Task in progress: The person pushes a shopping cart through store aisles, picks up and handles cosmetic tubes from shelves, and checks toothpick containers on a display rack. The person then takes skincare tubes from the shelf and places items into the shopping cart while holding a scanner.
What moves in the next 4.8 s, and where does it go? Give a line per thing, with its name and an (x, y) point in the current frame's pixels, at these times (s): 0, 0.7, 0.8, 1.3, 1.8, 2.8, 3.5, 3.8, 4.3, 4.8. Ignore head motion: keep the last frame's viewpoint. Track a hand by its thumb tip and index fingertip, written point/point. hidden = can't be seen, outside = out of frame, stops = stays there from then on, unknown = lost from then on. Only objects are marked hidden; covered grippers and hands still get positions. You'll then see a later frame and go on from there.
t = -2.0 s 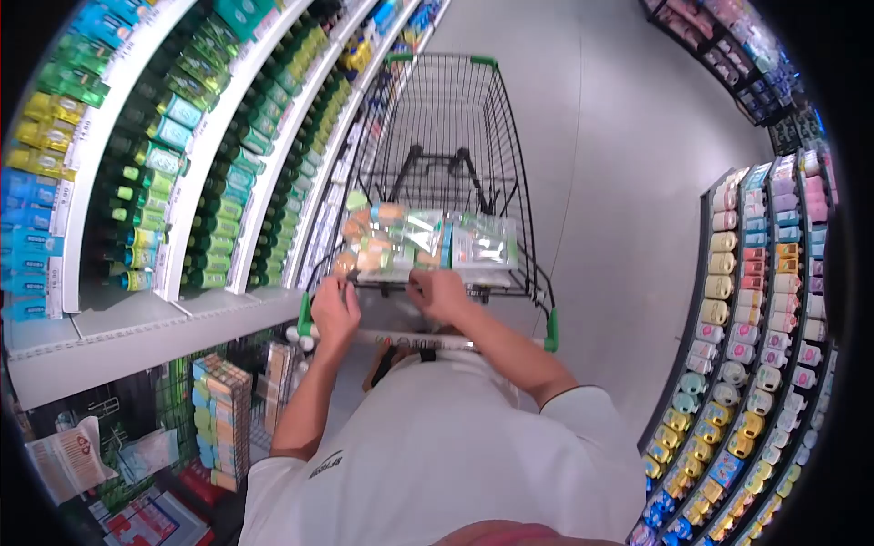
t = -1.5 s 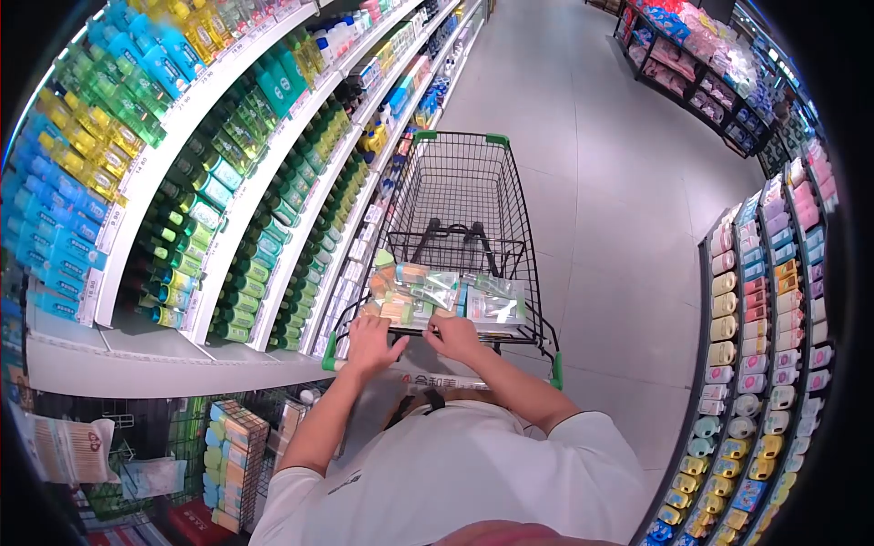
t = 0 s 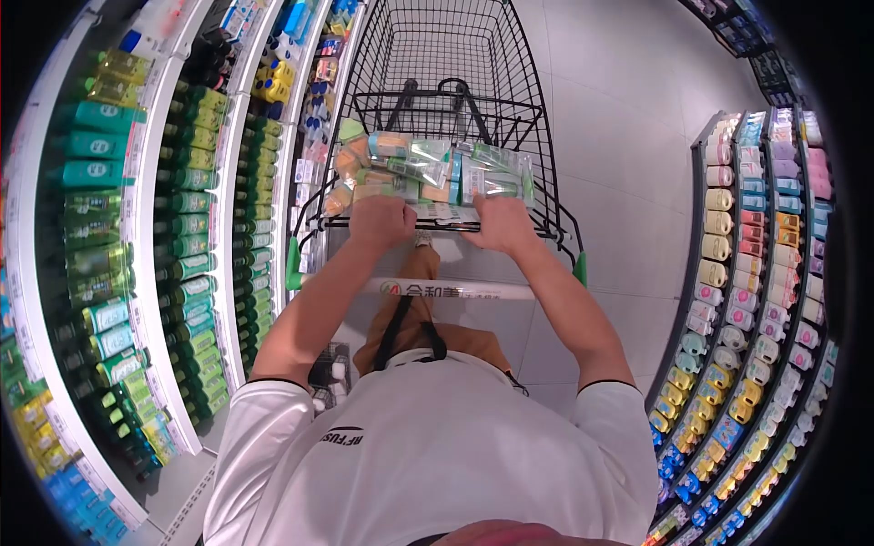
black wire shopping cart with green trim: (444, 123) (453, 15) (456, 10) outside outside outside outside outside outside outside
left hand: (406, 208)/(396, 216) (423, 70)/(413, 81) (426, 63)/(416, 73) (432, 31)/(423, 40) outside outside outside outside outside outside
right hand: (463, 231)/(483, 210) (473, 100)/(495, 86) (476, 91)/(497, 79) (477, 51)/(502, 46) outside outside outside outside outside outside

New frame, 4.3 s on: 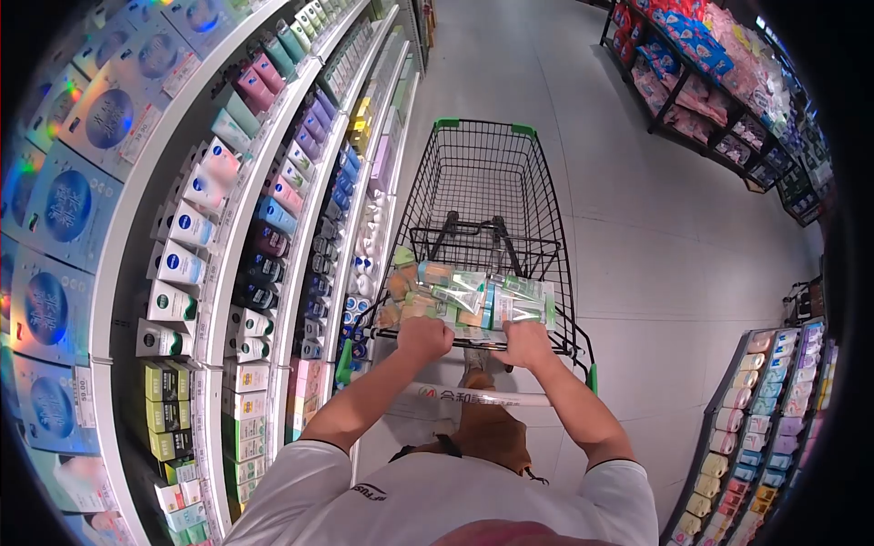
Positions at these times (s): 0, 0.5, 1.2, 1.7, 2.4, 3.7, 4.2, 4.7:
black wire shopping cart with green trim: (481, 253) (494, 171) (494, 124) (487, 88) (473, 55) (468, 19) (464, 10) (460, 5)
left hand: (446, 329)/(436, 336) (470, 233)/(460, 244) (477, 171)/(469, 180) (472, 120)/(465, 129) (457, 79)/(451, 85) (455, 34)/(450, 40) (457, 23)/(452, 29) (455, 16)/(451, 22)
right hand: (491, 352)/(512, 336) (513, 256)/(528, 242) (518, 188)/(530, 177) (506, 133)/(520, 130) (486, 90)/(500, 88) (478, 38)/(488, 38) (478, 30)/(487, 29) (475, 24)/(485, 23)

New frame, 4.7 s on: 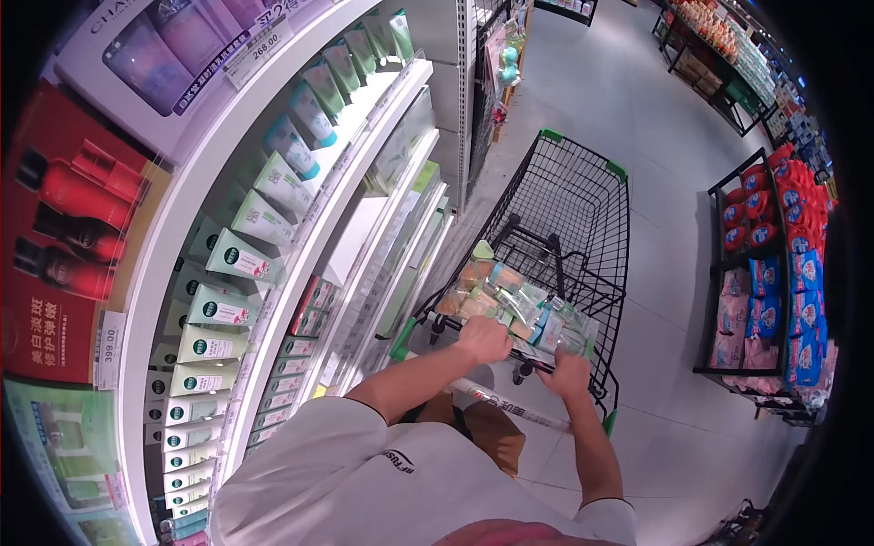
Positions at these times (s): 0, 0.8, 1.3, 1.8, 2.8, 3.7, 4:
black wire shopping cart with green trim: (546, 266) (557, 256) (569, 247) (575, 230) (580, 216) (589, 199) (590, 188)
left hand: (508, 339)/(494, 341) (524, 311)/(513, 315) (535, 294)/(525, 298) (545, 279)/(536, 282) (555, 266)/(542, 270) (562, 224)/(557, 220) (565, 215)/(560, 214)
right hand: (535, 368)/(558, 361) (553, 340)/(574, 336) (563, 328)/(582, 324) (576, 307)/(595, 305) (581, 298)/(599, 295) (590, 260)/(606, 258) (592, 217)/(602, 214)

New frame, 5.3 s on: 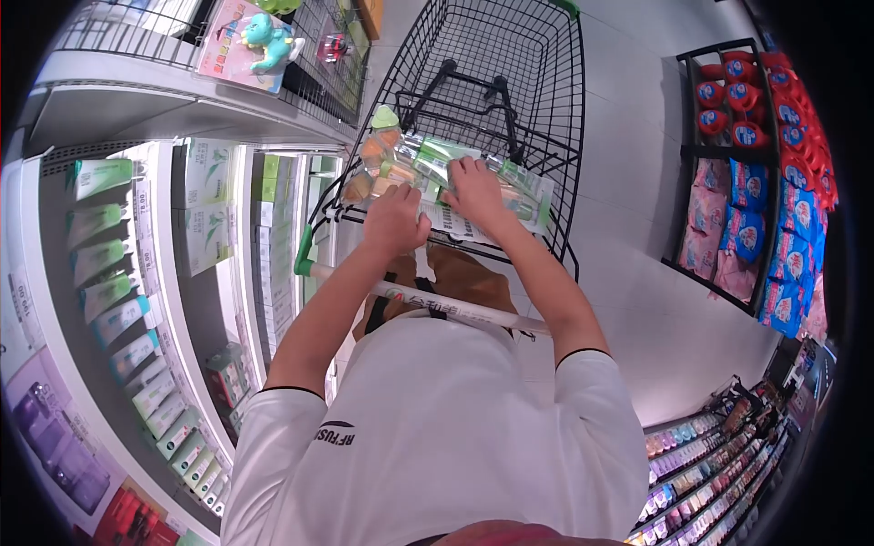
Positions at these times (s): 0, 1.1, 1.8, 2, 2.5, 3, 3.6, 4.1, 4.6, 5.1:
silvery green skincare tube: (432, 171) (354, 205) (104, 252) (88, 232) (97, 211) stops
left hand: (422, 216)/(415, 201) (340, 244)/(316, 228) (113, 273)/(108, 269) (101, 245)/(96, 245) (103, 212)/(102, 217) (108, 206)/(107, 211) (104, 222)/(96, 229) (363, 244)/(355, 221) (242, 215)/(227, 210) (110, 216)/(109, 225)
right hand: (450, 195)/(456, 171) (426, 227)/(422, 190) (165, 292)/(102, 258) (230, 309)/(192, 270) (326, 277)/(316, 247) (332, 267)/(326, 240) (351, 253)/(350, 226) (433, 182)/(440, 158) (438, 170)/(443, 149) (437, 170)/(445, 149)

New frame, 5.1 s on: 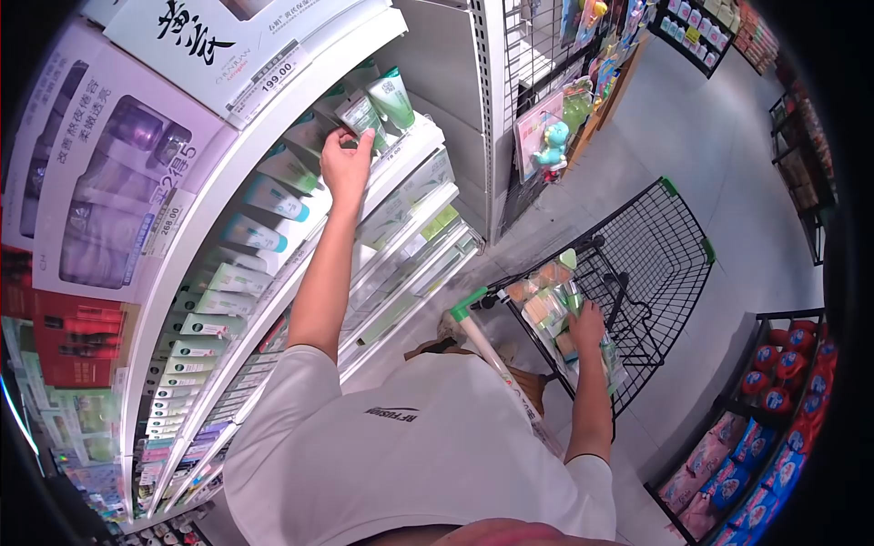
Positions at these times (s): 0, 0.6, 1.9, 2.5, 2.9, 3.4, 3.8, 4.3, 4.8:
white and green skincare tube with teal edge: (575, 302) (575, 303) (514, 298) (358, 179) (319, 148) (334, 146) stops
left hand: (371, 131)/(352, 133) (379, 136)/(364, 135) (500, 304)/(508, 260) (369, 204)/(377, 193) (326, 161)/(311, 152) (346, 159)/(335, 156) stops
right hand: (571, 315)/(585, 305) (570, 316)/(584, 307) (526, 323)/(542, 296) (454, 263)/(471, 215) (453, 303)/(459, 269) (461, 318)/(468, 290) (466, 318)/(474, 293) stops

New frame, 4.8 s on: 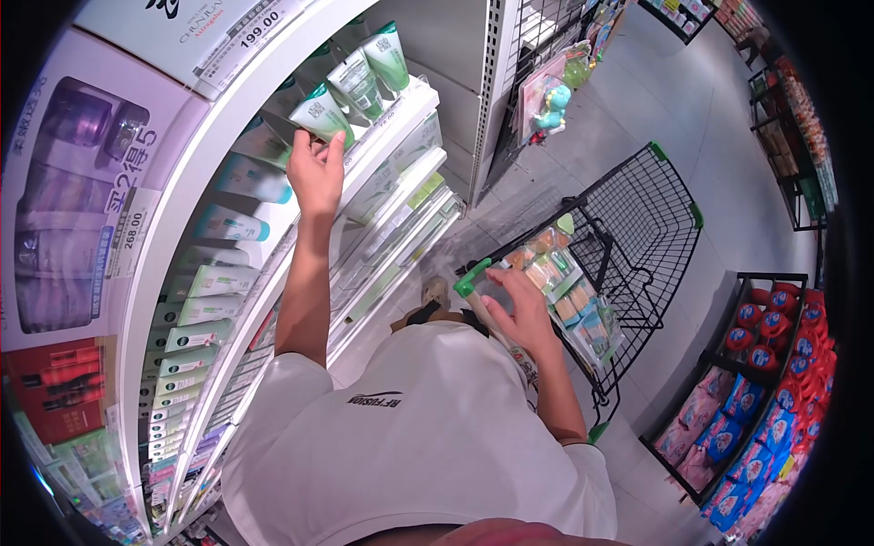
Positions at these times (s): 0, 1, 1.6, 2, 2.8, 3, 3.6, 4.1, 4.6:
black wire shopping cart with green trim: (609, 262) (609, 262) (609, 262) (608, 277) (611, 273) (611, 274) (594, 286) stops
silvery green skincare tube: hidden (614, 326) (614, 326) (611, 325) (605, 321) (611, 326) (546, 326) (428, 230) (317, 195)
left hand: (340, 133)/(326, 126) (571, 341)/(580, 314) (569, 317)/(577, 302) (551, 305)/(545, 295) (546, 299)/(539, 288) (549, 299)/(549, 285) (521, 343)/(523, 323) (419, 284)/(417, 257) (333, 227)/(316, 212)
right hand: (487, 300)/(493, 273) (552, 325)/(528, 322) (593, 340)/(590, 345) (615, 338)/(623, 332) (602, 340)/(615, 330) (609, 344)/(621, 336) (546, 346)/(553, 327) (510, 246)/(521, 203) (345, 235)/(339, 203)

